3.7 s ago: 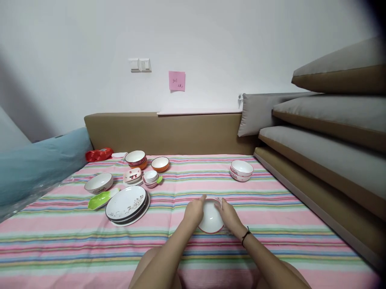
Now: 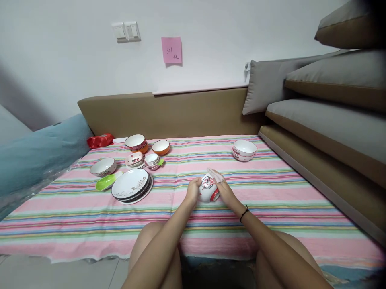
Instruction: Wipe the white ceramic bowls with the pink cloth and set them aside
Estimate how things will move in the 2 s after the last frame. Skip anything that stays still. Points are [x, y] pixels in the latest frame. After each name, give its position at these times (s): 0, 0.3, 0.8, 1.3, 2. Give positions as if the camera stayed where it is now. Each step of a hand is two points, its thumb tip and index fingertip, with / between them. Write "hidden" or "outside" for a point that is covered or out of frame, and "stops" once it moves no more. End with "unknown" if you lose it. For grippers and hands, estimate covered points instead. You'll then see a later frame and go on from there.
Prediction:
pale pink cloth: [217, 177] [207, 186] [214, 187] [217, 184] [213, 182]
left hand: [205, 180]/[204, 183] [205, 180]/[205, 182] [213, 183]/[211, 188] [213, 183]/[213, 187] [208, 180]/[206, 185]
right hand: [214, 179]/[210, 168] [204, 200]/[203, 177] [215, 178]/[211, 172] [219, 176]/[218, 173] [210, 191]/[213, 170]

